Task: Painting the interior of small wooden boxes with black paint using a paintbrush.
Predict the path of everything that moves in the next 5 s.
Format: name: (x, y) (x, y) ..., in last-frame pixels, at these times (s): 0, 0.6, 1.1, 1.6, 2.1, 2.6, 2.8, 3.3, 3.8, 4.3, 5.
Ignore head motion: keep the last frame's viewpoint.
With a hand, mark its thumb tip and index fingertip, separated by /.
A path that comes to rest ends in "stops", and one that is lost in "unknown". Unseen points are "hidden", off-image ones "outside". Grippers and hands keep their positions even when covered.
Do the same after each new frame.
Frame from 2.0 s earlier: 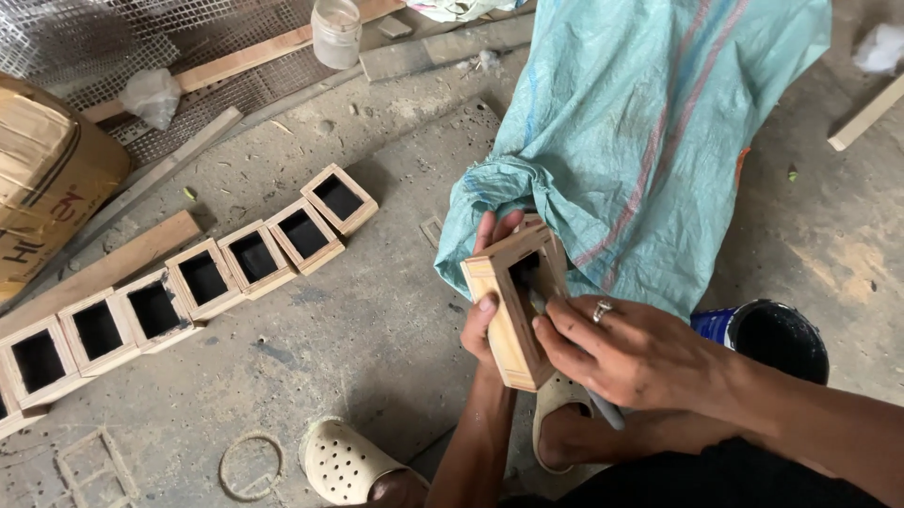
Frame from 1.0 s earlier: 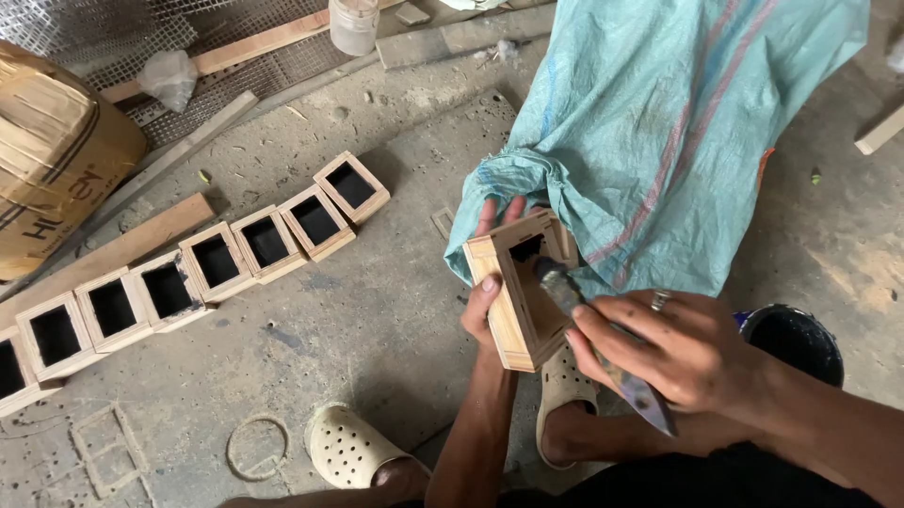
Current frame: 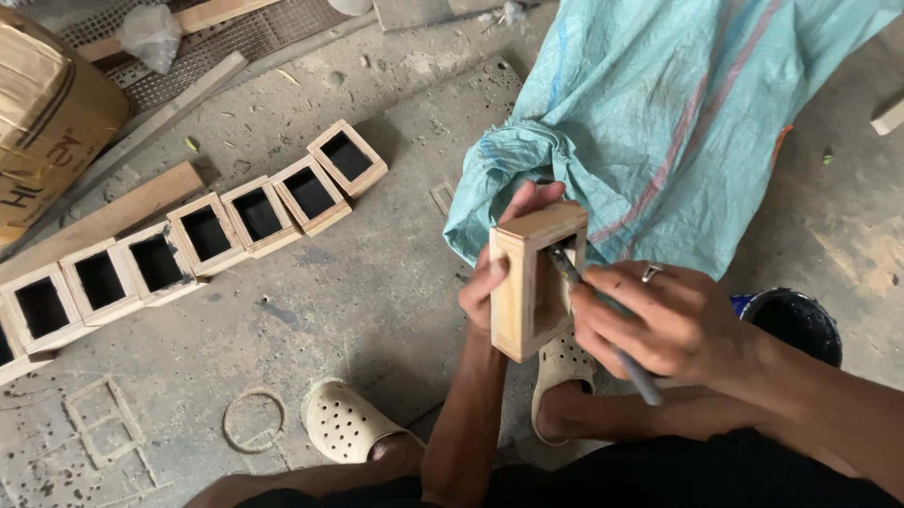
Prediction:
paintbrush with gray handle: (603, 323) (590, 313) (599, 318) (645, 301) (586, 319) (589, 344) (620, 334) (608, 334) (596, 355) (609, 342) (610, 358)
small wooden box: (538, 279) (555, 299) (550, 292) (516, 282) (551, 296) (551, 298) (566, 301) (561, 288) (543, 282) stops
left hand: (501, 266)/(528, 180) (527, 280)/(585, 210) (531, 263)/(579, 208) (474, 237)/(531, 193) (523, 241)/(597, 221) (520, 238)/(598, 220) (553, 242)/(613, 226) (529, 228)/(605, 214) (505, 230)/(569, 199) (504, 238)/(575, 200) (503, 233)/(561, 196)
right hand: (581, 307)/(572, 292) (578, 314)/(587, 312) (571, 324)/(565, 317) (614, 327)/(603, 293) (577, 340)/(555, 320) (603, 357)/(561, 350) (636, 352)/(586, 342) (620, 329)/(583, 323) (602, 345)/(569, 331) (592, 342)/(575, 321) (607, 342)/(583, 328)

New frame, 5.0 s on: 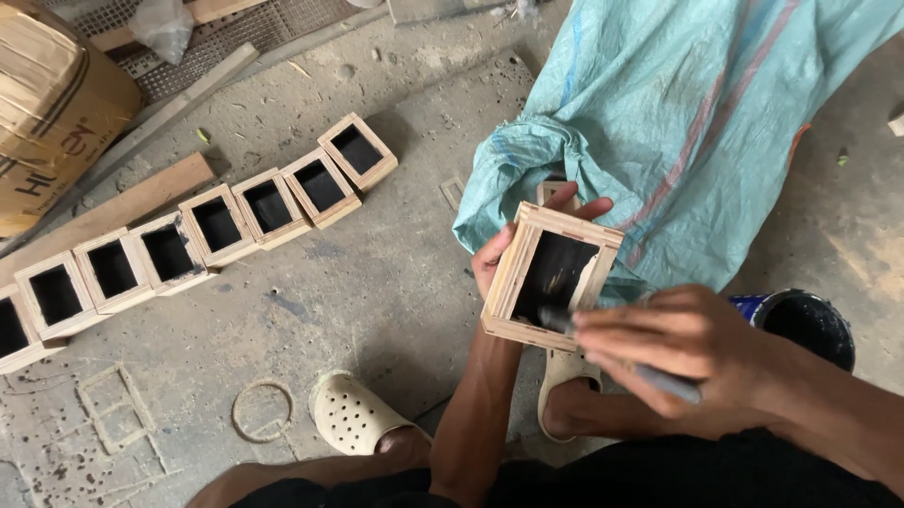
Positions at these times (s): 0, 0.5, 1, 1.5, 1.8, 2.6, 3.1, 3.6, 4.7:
paintbrush with gray handle: (619, 356) (629, 318) (629, 281) (646, 289) (668, 288) (648, 310) (619, 323) (649, 316) (651, 336)
small wooden box: (552, 277) (552, 271) (576, 269) (583, 269) (577, 259) (559, 252) (566, 255) (563, 253) (559, 251)
left hand: (512, 224)/(573, 187) (510, 222)/(575, 187) (534, 221)/(556, 223) (536, 221)/(562, 223) (533, 218)/(561, 215) (493, 252)/(527, 182) (510, 271)/(524, 189) (532, 275)/(522, 187) (570, 296)/(501, 190)
right hand: (616, 338)/(592, 324) (615, 322)/(598, 311) (619, 276)/(609, 259) (640, 274)/(633, 273) (654, 277)/(648, 269) (622, 298)/(625, 280) (595, 305)/(599, 283) (618, 299)/(620, 281) (624, 313)/(621, 297)

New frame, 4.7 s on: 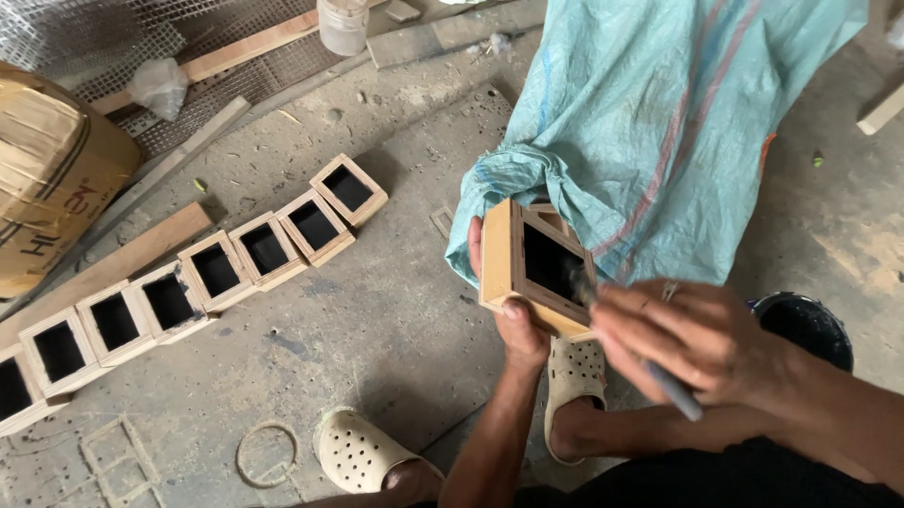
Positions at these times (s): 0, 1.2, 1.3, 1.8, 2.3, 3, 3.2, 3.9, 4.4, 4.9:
paintbrush with gray handle: (633, 344) (720, 306) (685, 316) (673, 324) (690, 292) (609, 361) (586, 327) (583, 335) (588, 338) (598, 310)
small wooden box: (538, 268) (568, 282) (578, 283) (582, 282) (587, 274) (507, 296) (516, 295) (513, 290) (518, 294) (528, 292)
left hand: (550, 310)/(480, 215) (601, 352)/(536, 256) (610, 351)/(539, 261) (617, 348)/(552, 287) (616, 338)/(552, 284) (435, 258)/(510, 212) (440, 262)/(515, 216) (448, 266)/(505, 212) (455, 267)/(518, 211) (457, 265)/(526, 209)
right hand: (607, 324)/(600, 308) (665, 282)/(678, 265) (639, 284)/(649, 268) (643, 290)/(650, 284) (665, 284)/(664, 277) (584, 359)/(563, 338) (559, 336)/(551, 314) (569, 328)/(554, 327) (573, 329)/(552, 322) (574, 309)/(554, 293)

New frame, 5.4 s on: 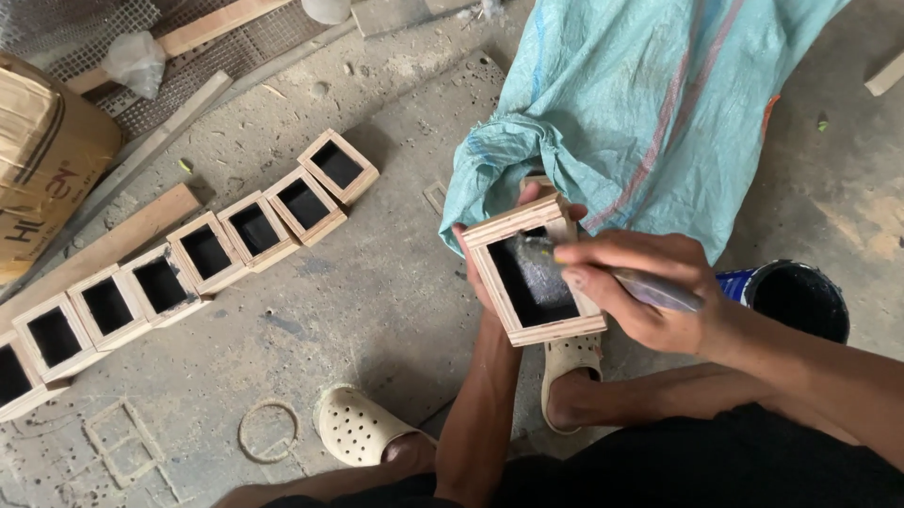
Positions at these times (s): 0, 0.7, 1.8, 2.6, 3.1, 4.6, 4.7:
paintbrush with gray handle: (610, 275) (597, 276) (610, 279) (666, 202) (640, 214) (822, 330) (869, 331)
small wooden box: (534, 270) (531, 269) (552, 264) (408, 206) (393, 118) (384, 129) (384, 129)
small wooden box: (541, 188) (541, 188) (541, 188) (541, 188) (541, 188) (548, 234) (548, 233)
left hand: (457, 237)/(533, 181) (451, 229)/(527, 180) (489, 208)/(556, 193) (353, 195)/(385, 186) (335, 100)/(360, 108) (482, 254)/(485, 234) (479, 253)/(480, 220)
right hand: (580, 286)/(560, 268) (579, 279)/(557, 261) (627, 295)/(579, 267) (676, 226)/(659, 190) (643, 239)/(620, 202) (811, 322)/(806, 328) (868, 325)/(860, 328)

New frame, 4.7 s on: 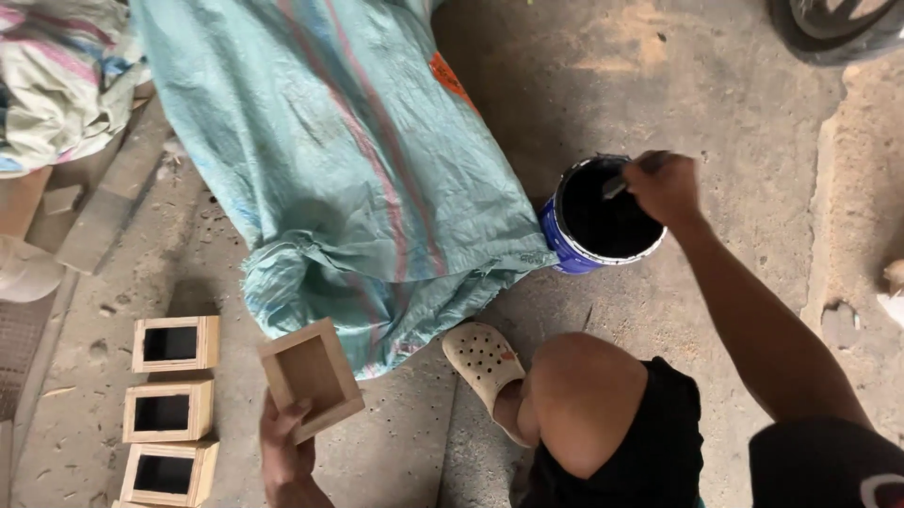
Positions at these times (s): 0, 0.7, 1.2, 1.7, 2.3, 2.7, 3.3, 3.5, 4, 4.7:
paintbrush with gray handle: (633, 175) (403, 253) outside outside (280, 505) outside outside outside (298, 464) (299, 495)
small wooden box: (311, 378) outside outside outside (249, 497) outside outside outside outside (222, 496)
left hand: (305, 409)/(290, 368) (208, 505)/(224, 436) outside/(193, 477) (220, 507)/(238, 433) (216, 482)/(243, 419) (215, 497)/(218, 438) (256, 497)/outside (247, 501)/outside (231, 497)/(173, 482) (219, 472)/(221, 431)
right hand: (629, 172)/(627, 177) (463, 227)/(412, 197) outside (326, 502)/outside (277, 488)/outside (305, 488)/outside (273, 492)/outside (286, 503)/outside (305, 462)/(267, 482) (306, 484)/outside

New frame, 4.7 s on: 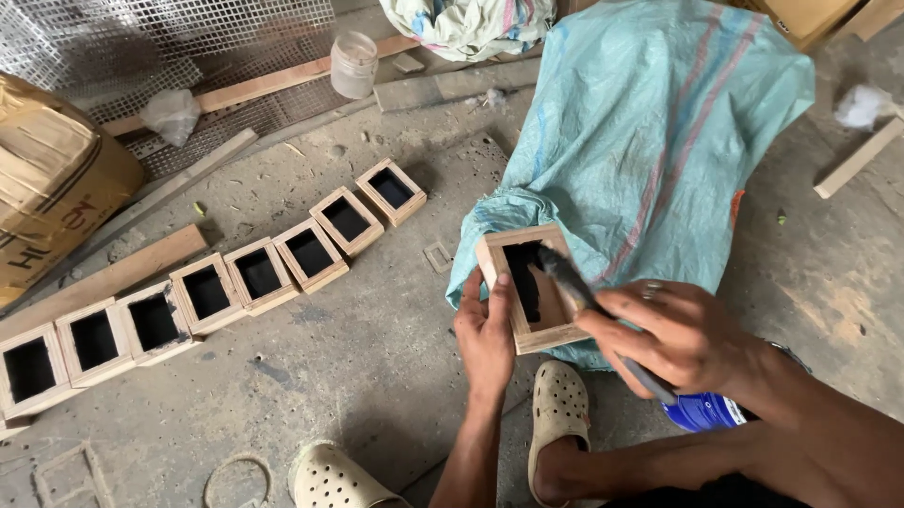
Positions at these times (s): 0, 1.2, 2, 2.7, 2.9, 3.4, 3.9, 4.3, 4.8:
paintbrush with gray handle: (607, 327) (587, 310) (700, 342) (595, 359) (591, 337) (589, 339) (619, 328) (579, 341) (603, 361)
small wooden box: (537, 288) (536, 292) (489, 285) (519, 305) (528, 308) (541, 316) (516, 303) (531, 308) (532, 330)
left hand: (503, 278)/(490, 263) (541, 293)/(494, 272) (421, 295)/(481, 247) (505, 345)/(504, 285) (508, 347)/(509, 277) (513, 337)/(487, 258) (492, 332)/(466, 252) (511, 328)/(477, 256) (472, 295)/(522, 288)
right hand: (606, 328)/(573, 318) (589, 330)/(566, 315) (671, 349)/(677, 322) (569, 350)/(563, 342) (575, 333)/(569, 334) (577, 339)/(563, 346) (603, 337)/(593, 337) (573, 350)/(550, 347) (591, 378)/(575, 377)

